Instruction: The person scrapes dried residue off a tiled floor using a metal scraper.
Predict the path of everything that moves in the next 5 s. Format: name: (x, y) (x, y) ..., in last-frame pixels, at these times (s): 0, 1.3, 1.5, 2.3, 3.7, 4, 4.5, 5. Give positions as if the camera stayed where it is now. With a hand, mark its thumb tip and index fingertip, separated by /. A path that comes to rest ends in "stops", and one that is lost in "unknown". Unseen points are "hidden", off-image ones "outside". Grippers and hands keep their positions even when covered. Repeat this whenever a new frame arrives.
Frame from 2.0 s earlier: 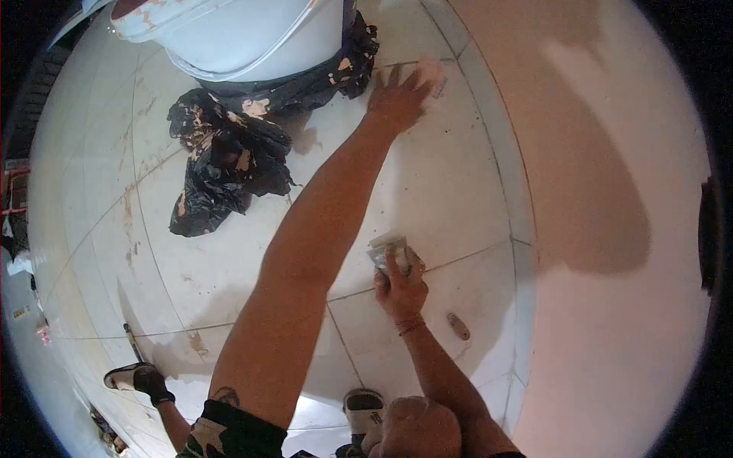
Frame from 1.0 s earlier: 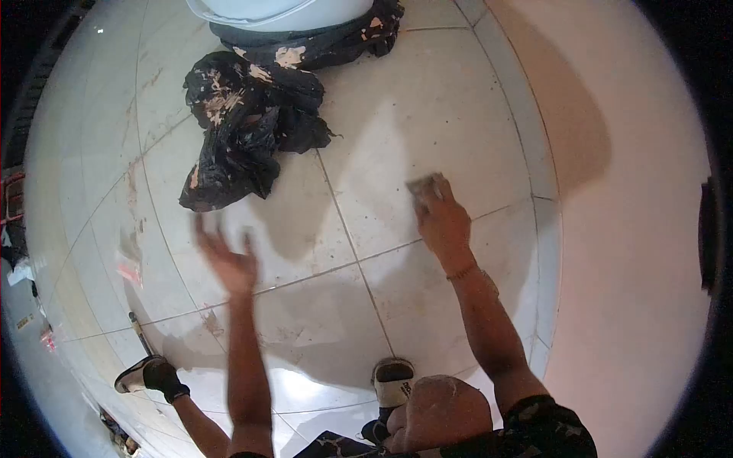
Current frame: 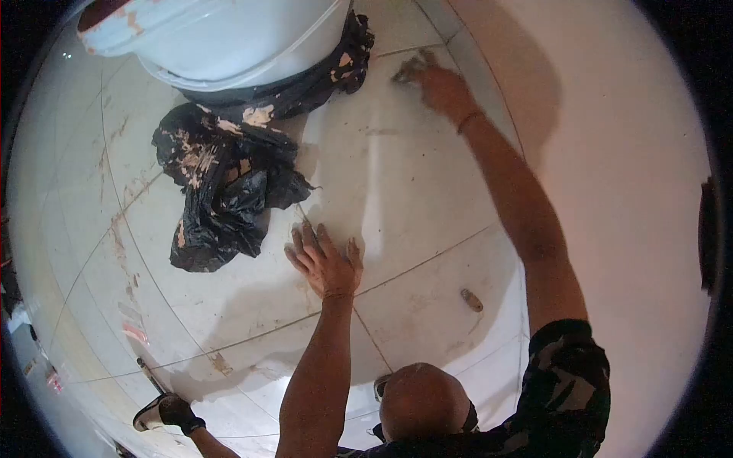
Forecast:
metal scraper: (410, 72) (439, 124) (417, 89) (393, 73) (440, 100) (442, 101) (456, 192) (414, 281)
left hand: (347, 240)/(318, 225) (347, 240)/(318, 223) (347, 240)/(318, 224) (347, 240)/(317, 225) (345, 240)/(317, 225) (344, 241)/(315, 224) (345, 242)/(316, 227) (212, 193)/(179, 158)
right hand: (426, 84)/(408, 67) (439, 133)/(438, 123) (422, 102)/(424, 95) (399, 82)/(402, 77) (438, 114)/(441, 107) (435, 110)/(438, 103) (461, 207)/(460, 179) (421, 299)/(414, 274)

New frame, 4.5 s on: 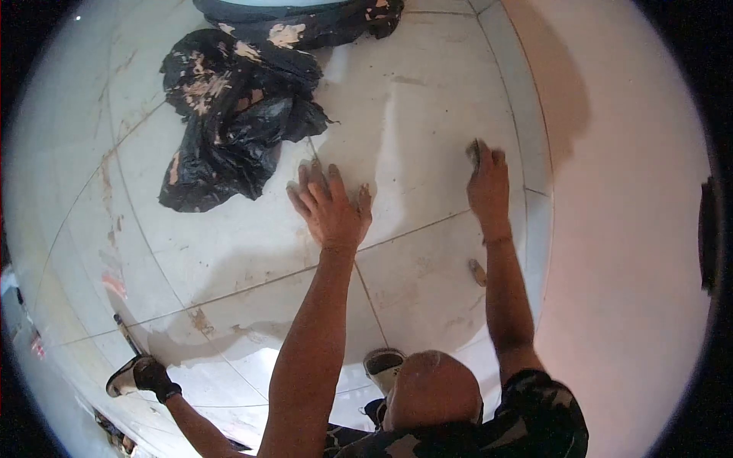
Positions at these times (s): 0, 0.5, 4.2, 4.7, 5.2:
metal scraper: (475, 153) (424, 241) hidden hidden (312, 252)
left hand: (356, 188)/(327, 168) (217, 121)/(189, 80) unknown
right hand: (479, 170)/(481, 141) (429, 262)/(426, 231) unknown

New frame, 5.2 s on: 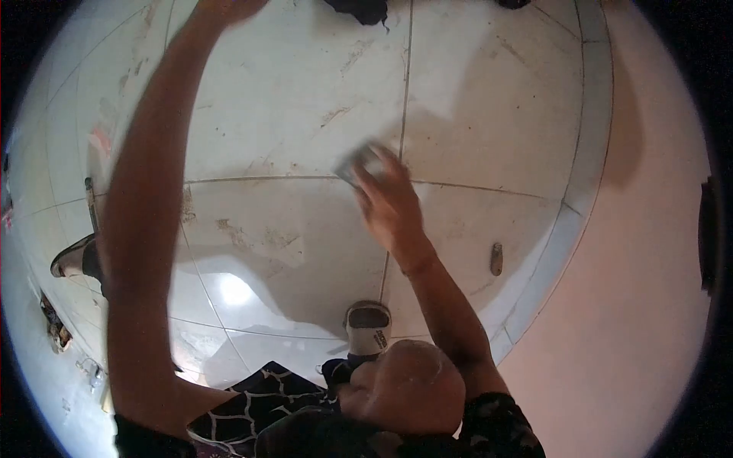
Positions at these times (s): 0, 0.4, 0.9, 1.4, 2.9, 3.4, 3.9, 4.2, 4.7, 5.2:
metal scraper: (360, 164) (432, 180) (425, 174) (424, 165) (415, 103) (419, 75) (427, 67) (390, 238) (350, 189) (341, 207)
left hand: outside (205, 294)/(195, 303) (224, 303)/(213, 315) (226, 302)/(214, 316) unknown
right hand: (365, 190)/(359, 159) (419, 196)/(431, 167) (411, 176)/(431, 158) (412, 172)/(430, 158) (404, 113)/(424, 113) (404, 109)/(425, 102) (421, 73)/(443, 82) (382, 244)/(395, 218) (339, 200)/(359, 175) (330, 208)/(348, 182)

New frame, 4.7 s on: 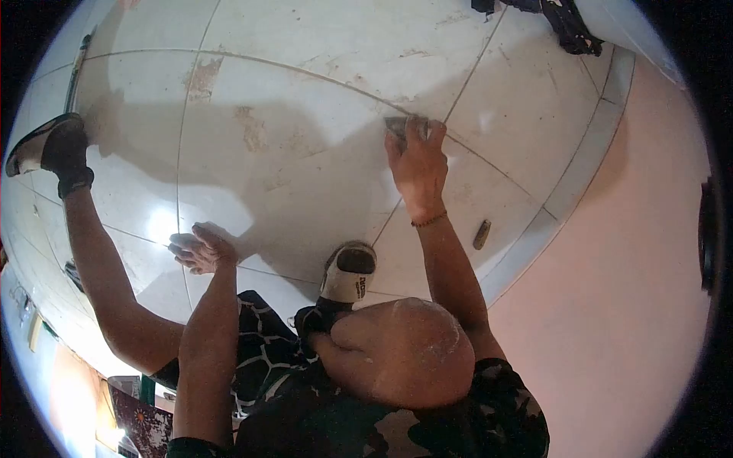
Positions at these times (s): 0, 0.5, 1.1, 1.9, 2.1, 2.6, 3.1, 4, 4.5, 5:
metal scraper: (404, 128) (388, 141) (361, 105) (304, 50) (323, 132) (261, 140) (272, 157) (395, 253) (427, 233) (503, 177)
right hand: (390, 135)/(416, 119) (378, 138)/(403, 121) (345, 99)/(369, 87) (294, 65)/(317, 46) (314, 150)/(320, 122) (265, 161)/(264, 125) (273, 176)/(272, 147) (377, 260)/(392, 242) (424, 227)/(441, 219) (485, 185)/(498, 182)

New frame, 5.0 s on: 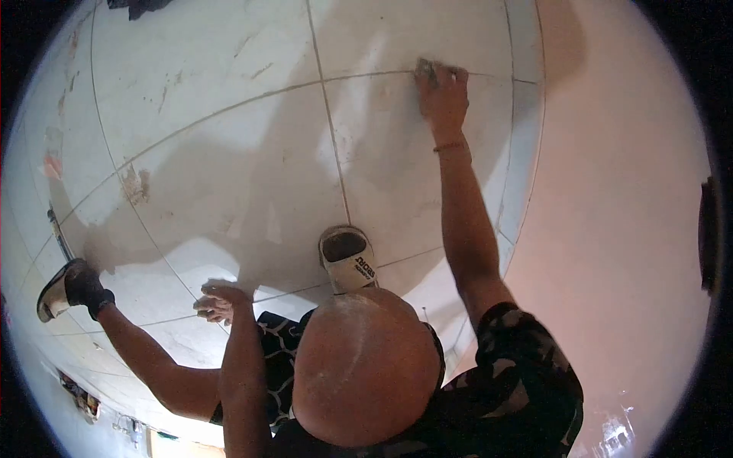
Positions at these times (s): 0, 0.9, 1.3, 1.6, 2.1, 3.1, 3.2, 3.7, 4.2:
metal scraper: (431, 71) (475, 133) (487, 112) (484, 90) (498, 50) (528, 86) (525, 70) (528, 66) (524, 63)
right hand: (417, 92)/(432, 80) (470, 130)/(479, 124) (478, 110)/(487, 98) (483, 86)/(491, 78) (490, 57)/(501, 51) (520, 91)/(528, 94) (517, 81)/(523, 86) (521, 81)/(527, 85) (516, 79)/(520, 84)

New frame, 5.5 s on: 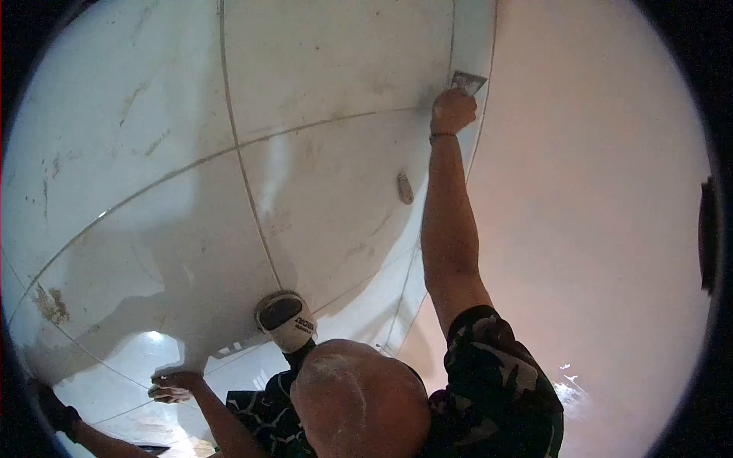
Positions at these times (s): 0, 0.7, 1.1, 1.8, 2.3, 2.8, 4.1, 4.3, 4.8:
metal scraper: (467, 84) (470, 70) (475, 79) (473, 69) (478, 54) (479, 33) outside outside outside
left hand: (157, 372)/(150, 384) (159, 374)/(150, 380) (155, 377)/(146, 384) (155, 376)/(149, 390) (159, 378)/(147, 382) (124, 365)/(99, 351) (288, 26)/outside (288, 23)/outside (288, 19)/outside
right hand: (454, 93)/(454, 100) (452, 80)/(455, 82) (463, 82)/(465, 89) (456, 73)/(457, 80) (462, 60)/(466, 68) (462, 42)/(466, 49) (465, 10)/(470, 20) (465, 3)/(468, 10) outside

